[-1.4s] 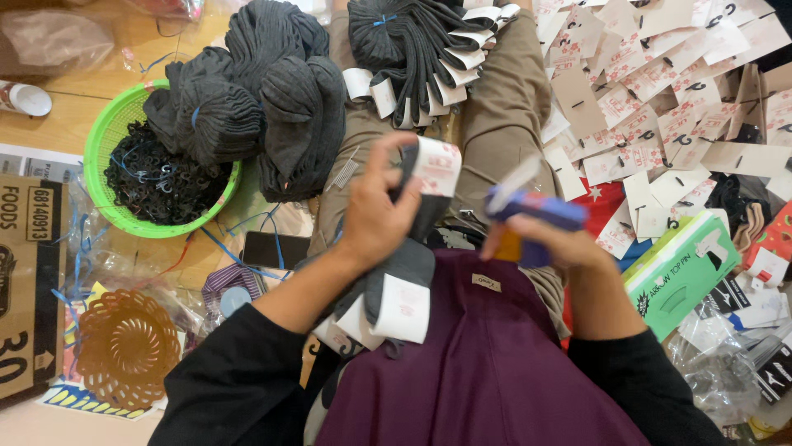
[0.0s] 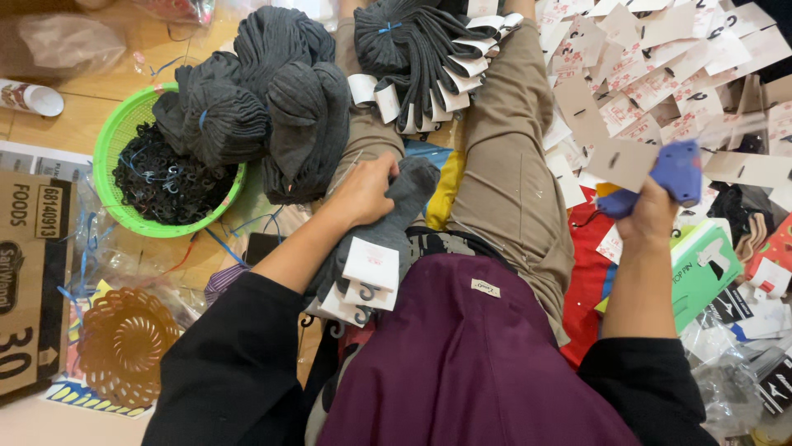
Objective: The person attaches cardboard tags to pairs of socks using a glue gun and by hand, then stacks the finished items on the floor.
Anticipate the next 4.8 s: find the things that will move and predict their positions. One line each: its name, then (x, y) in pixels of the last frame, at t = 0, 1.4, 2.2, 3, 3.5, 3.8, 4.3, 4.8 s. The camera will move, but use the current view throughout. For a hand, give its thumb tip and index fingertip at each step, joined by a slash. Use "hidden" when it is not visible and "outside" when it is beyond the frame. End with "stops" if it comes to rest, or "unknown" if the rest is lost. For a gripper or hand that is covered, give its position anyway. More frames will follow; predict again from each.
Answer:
blue tagging gun: (668, 176) (531, 201) (494, 234) (492, 229) (507, 234) (617, 200) (613, 217) (653, 199)
tied bundle of dark grey socks: (377, 229) (392, 242) (393, 243) (390, 243) (393, 244) (391, 240) (373, 246) (378, 247)
white cardboard tag with red print: (621, 162) (471, 215) (454, 180) (470, 177) (479, 187) (395, 313) (387, 319) (387, 319)
left hand: (381, 200)/(388, 183) (462, 219)/(464, 187) (440, 178)/(428, 193) (461, 200)/(472, 190) (452, 208)/(460, 158) (408, 227)/(419, 249) (402, 216)/(404, 217) (439, 242)/(442, 218)
right hand: (626, 170)/(644, 156) (470, 211)/(486, 184) (461, 235)/(480, 244) (460, 227)/(467, 242) (478, 229)/(478, 248) (583, 200)/(584, 208) (605, 230)/(635, 220) (616, 191)/(624, 184)

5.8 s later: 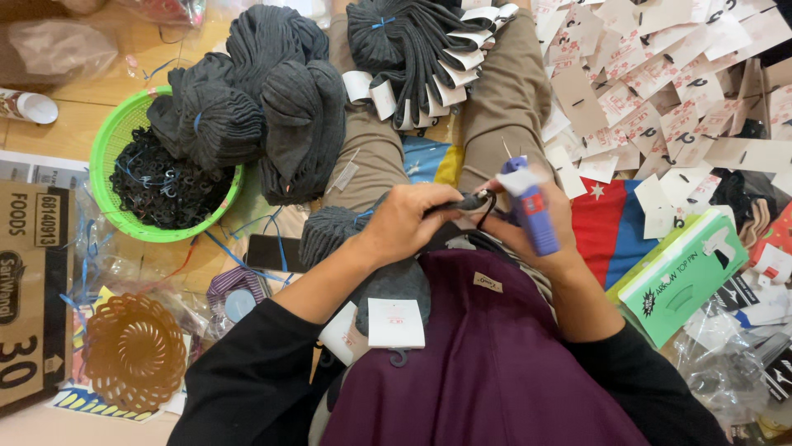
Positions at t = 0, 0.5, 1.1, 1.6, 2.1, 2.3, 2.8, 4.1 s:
blue tagging gun: (531, 208) (532, 231) (478, 220) (473, 223) (477, 222) (473, 218) (471, 215) (485, 221)
white cardboard tag with red print: (476, 207) (435, 168) (438, 165) (452, 168) (462, 178) (454, 163) stops
left hand: (459, 213)/(466, 204) (424, 172)/(416, 178) (422, 171)/(421, 167) (436, 184)/(437, 184) (436, 188)/(442, 180) (430, 178)/(432, 169) (425, 175)/(428, 169) (448, 195)/(467, 171)
right hand: (478, 216)/(495, 187) (489, 242)/(480, 234) (440, 224)/(450, 234) (437, 217)/(446, 230) (434, 217)/(444, 231) (433, 213)/(446, 227) (427, 213)/(443, 230) (478, 195)/(456, 233)

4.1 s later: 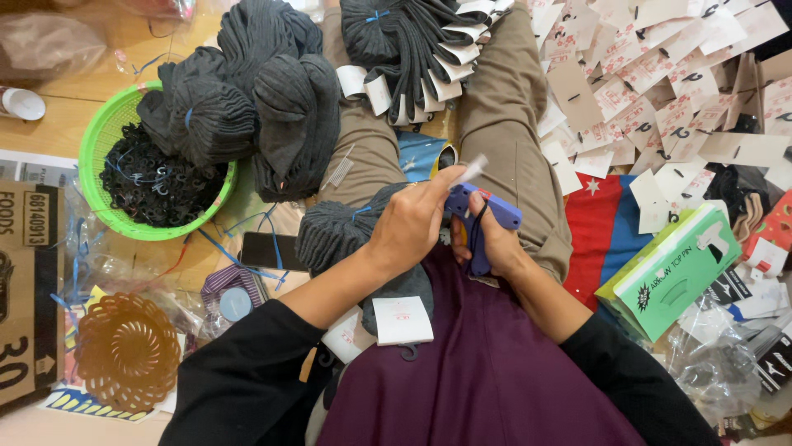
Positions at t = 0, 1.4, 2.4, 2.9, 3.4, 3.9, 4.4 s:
blue tagging gun: (481, 217) (630, 120) (531, 188) (536, 175) (488, 205) (489, 206) (580, 189)
tied bundle of dark grey socks: (374, 245) (385, 242) (390, 218) (389, 218) (386, 220) (389, 222) (398, 216)
white cardboard tag with red print: (447, 159) (363, 283) stops
white cardboard tag with red print: hidden hidden (465, 161) (473, 172) (456, 147) (457, 141) (434, 133)
left hand: (443, 192)/(463, 167) (425, 236)/(438, 205) (458, 188)/(463, 193) (454, 181)/(454, 174) (440, 170)/(444, 158) (454, 179)/(470, 165) (417, 162)/(426, 125)
right hand: (474, 191)/(452, 229) (614, 126)/(618, 125) (472, 194)/(484, 162) (478, 191)/(500, 171) (454, 202)/(470, 212) (448, 209)/(462, 219) (525, 193)/(535, 201)

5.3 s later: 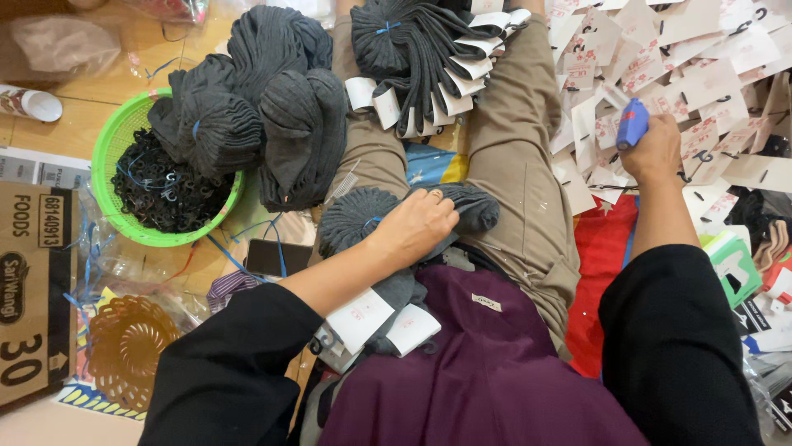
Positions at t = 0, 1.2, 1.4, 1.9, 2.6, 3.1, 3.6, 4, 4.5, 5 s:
blue tagging gun: (632, 125) (712, 222) (619, 238) (559, 221) (496, 256) (504, 251) (505, 244) (507, 242) (564, 233) (576, 223)
tied bundle of dark grey socks: (396, 233) (411, 242) (408, 240) (400, 244) (400, 244) (399, 245) (397, 247) (395, 247) (404, 239) (406, 232)
white cardboard tag with red print: hidden (635, 254) (546, 238) (483, 240) (453, 200) (461, 201) (469, 215) (464, 208) (406, 342) (406, 342)
white cardboard tag with red print: hidden (555, 251) (555, 251) (555, 251) (555, 251) (555, 251) (555, 251) (555, 251) (523, 247) (542, 235)
left hand: (444, 220)/(442, 224) (486, 242)/(496, 206) (493, 236)/(501, 211) (469, 222)/(481, 178) (444, 189)/(433, 194) (446, 198)/(444, 190) (463, 224)/(467, 188) (467, 219)/(483, 195) (476, 221)/(458, 214) (460, 205)/(461, 204)
right hand: (629, 144)/(640, 135) (651, 224)/(659, 199) (559, 223)/(575, 206) (501, 229)/(516, 208) (466, 255)/(481, 255) (463, 242)/(473, 257) (466, 239)/(480, 254) (484, 229)/(477, 256) (544, 248)/(552, 230) (548, 232)/(556, 220)

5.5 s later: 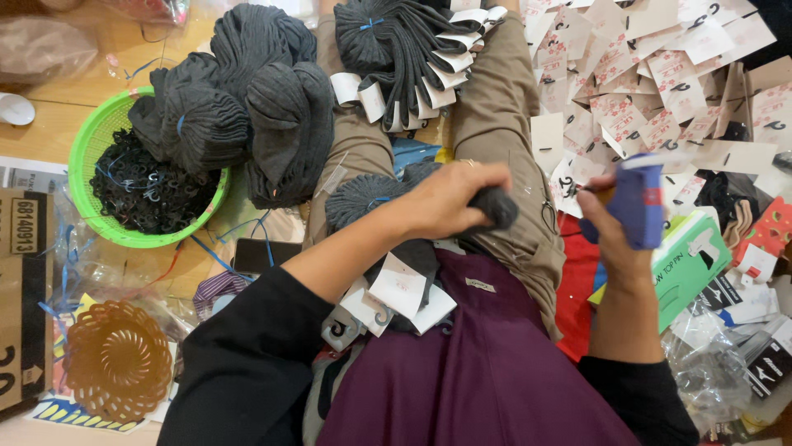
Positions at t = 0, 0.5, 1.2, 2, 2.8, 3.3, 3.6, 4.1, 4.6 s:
blue tagging gun: (635, 202) (551, 209) (500, 233) (501, 229) (500, 224) (508, 230) (521, 228) (514, 228) (496, 222)
white cardboard tag with red print: (515, 207) (500, 188) (470, 171) (468, 171) (477, 166) (476, 181) (462, 168) (466, 170) (481, 178)
left hand: (490, 225)/(502, 200) (481, 205)/(488, 150) (450, 174)/(442, 181) (446, 175)/(448, 172) (466, 198)/(482, 182) (451, 198)/(454, 151) (440, 188)/(433, 140) (443, 187)/(440, 179) (453, 194)/(460, 180)
right hand: (581, 193)/(596, 182) (491, 210)/(509, 179) (459, 229)/(471, 235) (459, 222)/(472, 238) (469, 216)/(465, 243) (478, 221)/(474, 245) (507, 223)/(484, 228) (484, 225)/(470, 233) (458, 217)/(468, 239)

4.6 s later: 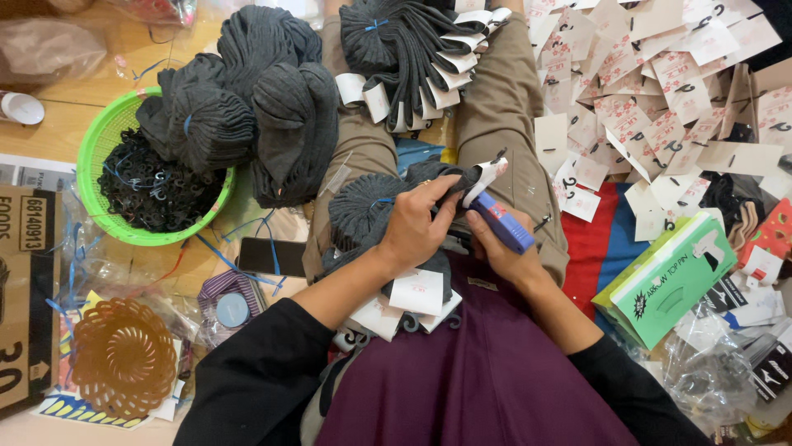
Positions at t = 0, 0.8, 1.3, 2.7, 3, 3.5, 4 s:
blue tagging gun: (500, 222) (502, 226) (571, 173) (589, 226) (558, 208) (536, 225) (512, 227)
tied bundle of dark grey socks: (394, 225) (395, 226) (393, 225) (410, 219) (404, 223) stops
white cardboard tag with red print: (486, 177) (479, 177) (422, 279) stops
white cardboard tag with red print: hidden hidden hidden (524, 205) (499, 199) (487, 173) (478, 169)
left hand: (457, 194)/(465, 180) (453, 194)/(464, 156) (455, 218)/(431, 206) (511, 206)/(513, 198) (485, 209)/(500, 174) (466, 185)/(463, 180) (458, 179)/(458, 166)
right hand: (462, 217)/(472, 239) (494, 211)/(478, 241) (552, 183)/(569, 178) (527, 208)/(537, 200) (499, 207)/(519, 186) (497, 219)/(511, 213) (471, 222)/(485, 233)

